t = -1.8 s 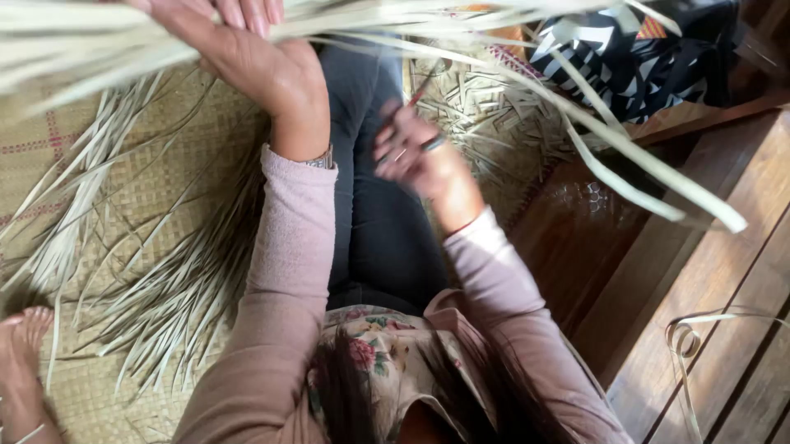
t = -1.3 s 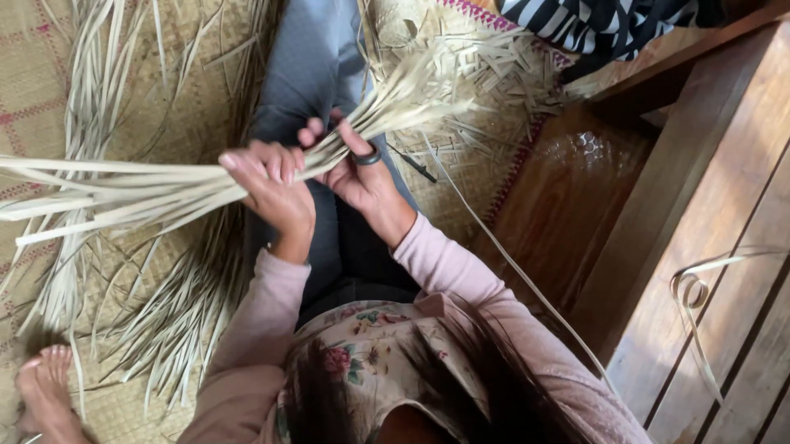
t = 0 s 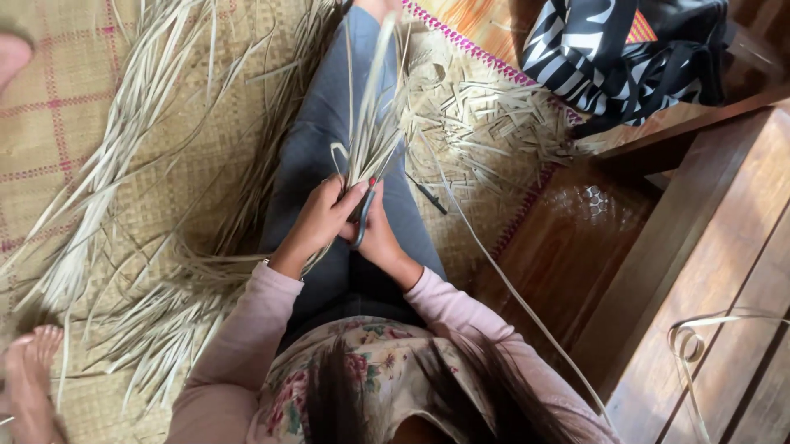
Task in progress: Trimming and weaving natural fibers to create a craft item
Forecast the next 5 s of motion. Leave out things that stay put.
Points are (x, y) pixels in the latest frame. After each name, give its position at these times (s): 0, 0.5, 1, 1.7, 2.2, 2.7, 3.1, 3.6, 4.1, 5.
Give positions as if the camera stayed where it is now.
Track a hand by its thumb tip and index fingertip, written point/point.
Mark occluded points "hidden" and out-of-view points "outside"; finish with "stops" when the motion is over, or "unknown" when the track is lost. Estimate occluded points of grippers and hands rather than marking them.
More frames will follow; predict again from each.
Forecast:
bundle of pale fiber strips: (333, 216) (329, 225) (297, 216) (315, 229) (316, 228) (312, 236) (312, 238) (315, 239) (300, 230) (293, 229)
black and red scissors: (367, 203) (362, 200) (377, 205) (375, 198) (405, 169) (448, 133) (443, 134) (437, 140) (414, 175) (374, 203)
left hand: (375, 187)/(354, 200) (350, 181)/(350, 199) (343, 177)/(325, 183) (352, 201)/(344, 196) (346, 208)/(333, 201) (345, 212)/(335, 200) (347, 213)/(339, 201) (349, 216)/(341, 220) (328, 196)/(322, 209) (314, 184)/(332, 206)
right hand: (328, 224)/(364, 173) (348, 230)/(363, 180) (395, 250)/(373, 227) (370, 233)/(362, 209) (429, 189)/(386, 196) (466, 157)/(433, 158) (482, 167)/(424, 160) (493, 178)/(418, 162) (448, 206)/(392, 198) (395, 228)/(372, 224)

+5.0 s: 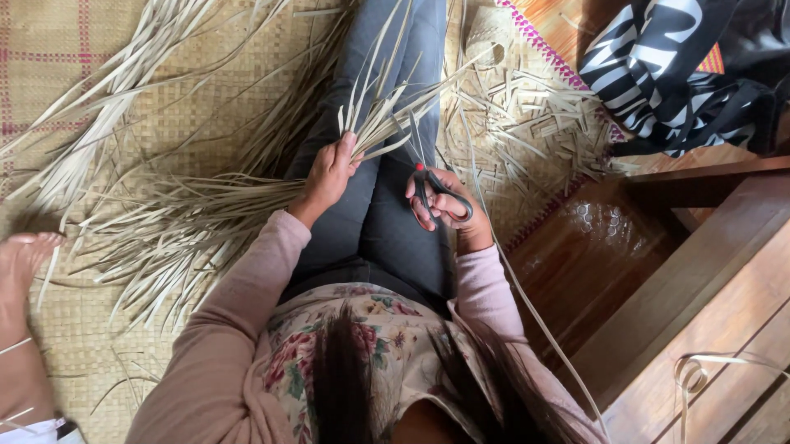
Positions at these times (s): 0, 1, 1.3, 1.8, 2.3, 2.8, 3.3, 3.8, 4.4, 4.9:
black and red scissors: (420, 169) (421, 161) (413, 163) (412, 170) (580, 126) (411, 168) (385, 167) (379, 173) (370, 172) (372, 164)
left hand: (355, 134)/(364, 162) (374, 164)/(351, 189) (374, 162)/(353, 190) (375, 160)/(352, 182) (359, 156)/(344, 184) (349, 141)/(355, 167) (348, 139)/(349, 166) (353, 136)/(349, 155) (345, 135)/(351, 153) (350, 140)/(350, 152)
right hand: (439, 200)/(409, 190) (460, 202)/(405, 171) (443, 206)/(400, 174) (456, 212)/(404, 189) (589, 192)/(572, 122) (422, 213)/(398, 187) (388, 198)/(375, 185) (391, 201)/(364, 192) (381, 199)/(356, 192) (383, 184)/(356, 182)

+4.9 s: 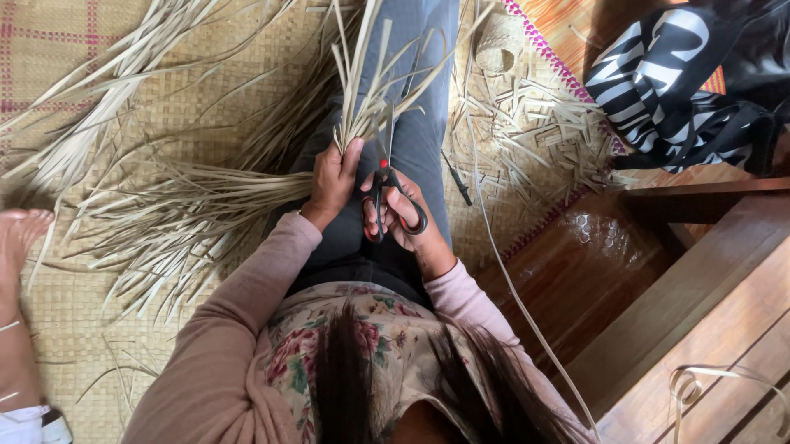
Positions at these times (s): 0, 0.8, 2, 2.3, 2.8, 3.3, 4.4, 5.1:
black and red scissors: (384, 165) (382, 169) (411, 159) (406, 176) (497, 152) (475, 156) (531, 122) (440, 162)
left hand: (361, 140)/(359, 151) (357, 139)/(356, 141) (369, 157)/(363, 169) (351, 147)/(353, 166) (373, 159)/(357, 173) (374, 161)/(361, 153) (367, 165)/(360, 171) (371, 163)/(360, 159)
right hand: (394, 186)/(366, 183) (398, 189)/(363, 188) (408, 177)/(395, 166) (420, 216)/(398, 203) (554, 180)/(472, 180) (537, 185)/(451, 180) (542, 163)/(497, 142) (483, 179)/(426, 185)

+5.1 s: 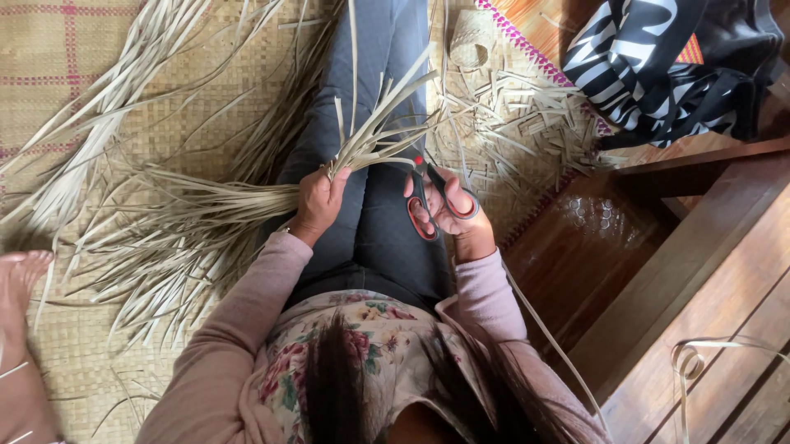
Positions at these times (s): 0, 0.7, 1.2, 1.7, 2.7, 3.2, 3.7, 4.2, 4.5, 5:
bundle of pale fiber strips: (315, 191) (319, 190) (312, 181) (315, 176) (299, 148) (326, 162) (301, 157) (282, 168) (281, 167) (270, 119)
black and red scissors: (418, 162) (433, 143) (453, 173) (446, 136) (508, 156) (472, 159) (458, 176) (443, 159) (438, 142) (470, 151)
left hand: (355, 171)/(345, 168) (366, 176)/(349, 177) (334, 141)/(341, 179) (339, 142)/(344, 175) (356, 146)/(324, 156) (357, 181)/(342, 176) (334, 144)/(305, 162) (313, 155)/(283, 173) (312, 159)/(282, 174) (314, 73)/(286, 112)
right hand: (462, 174)/(408, 186) (436, 136)/(414, 153) (487, 205)/(442, 185) (450, 167)/(421, 153) (495, 179)/(493, 175) (486, 210)/(444, 165) (448, 212)/(450, 196) (441, 185)/(433, 182) (429, 170)/(428, 166) (451, 185)/(455, 163)

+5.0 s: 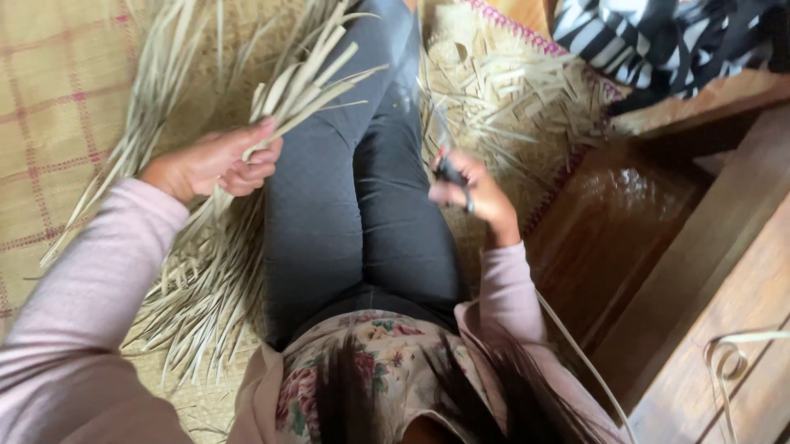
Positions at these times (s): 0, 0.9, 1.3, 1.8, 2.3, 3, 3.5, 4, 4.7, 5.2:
bundle of pale fiber strips: (241, 166) (293, 187) (300, 190) (296, 192) (295, 192) (303, 193) (277, 173) (293, 187) (285, 186) (284, 181)
black and red scissors: (443, 153) (388, 187) (394, 192) (395, 198) (396, 201) (386, 209) (469, 138) (380, 172) (379, 169) (373, 179)
left hand: (271, 115)/(255, 156) (302, 130)/(289, 189) (309, 142)/(298, 197) (312, 146)/(297, 199) (305, 150)/(295, 202) (328, 153)/(311, 203) (310, 121)/(299, 163) (343, 141)/(334, 166) (307, 126)/(333, 145) (323, 128)/(331, 146)
right hand: (430, 191)/(432, 167) (414, 237)/(369, 206) (424, 243)/(380, 211) (422, 248)/(380, 218) (425, 249)/(382, 221) (419, 259)/(377, 226) (455, 164)/(437, 142) (383, 220)/(368, 190) (386, 208)/(366, 188) (377, 224)/(368, 199)

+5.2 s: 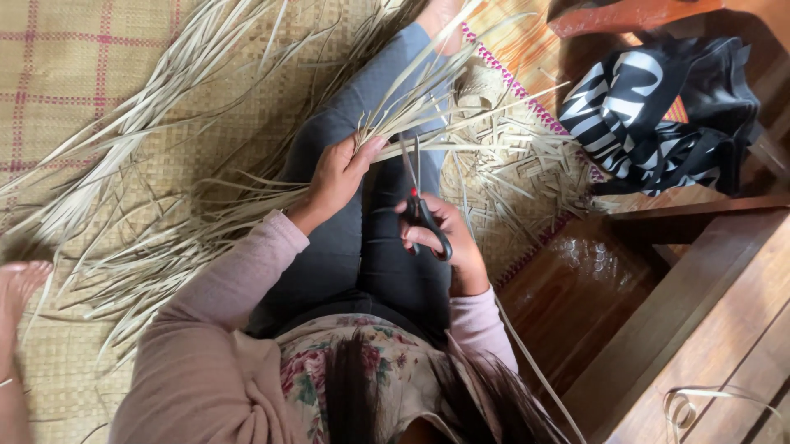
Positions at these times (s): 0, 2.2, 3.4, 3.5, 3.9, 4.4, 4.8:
bundle of pale fiber strips: (323, 179) (407, 102) (379, 174) stops
black and red scissors: (415, 194) (735, 325) stops
small woven basket: (478, 91) hidden (565, 144) (585, 137) (560, 145) stops
single pale fiber strip: hidden hidden hidden hidden hidden (388, 164) (370, 114)
left hand: (383, 140)/(379, 159) (239, 68)/(252, 30) (339, 167)/(340, 156) (345, 187)/(338, 170) (430, 237)/(434, 232) (427, 204)/(432, 191) (411, 190)/(424, 206)
right hand: (408, 234)/(401, 211) (545, 129)/(549, 124) (570, 156)/(577, 148) (569, 162)/(567, 153) (425, 194)/(428, 183) (443, 203)/(430, 202) (484, 192)/(474, 192)

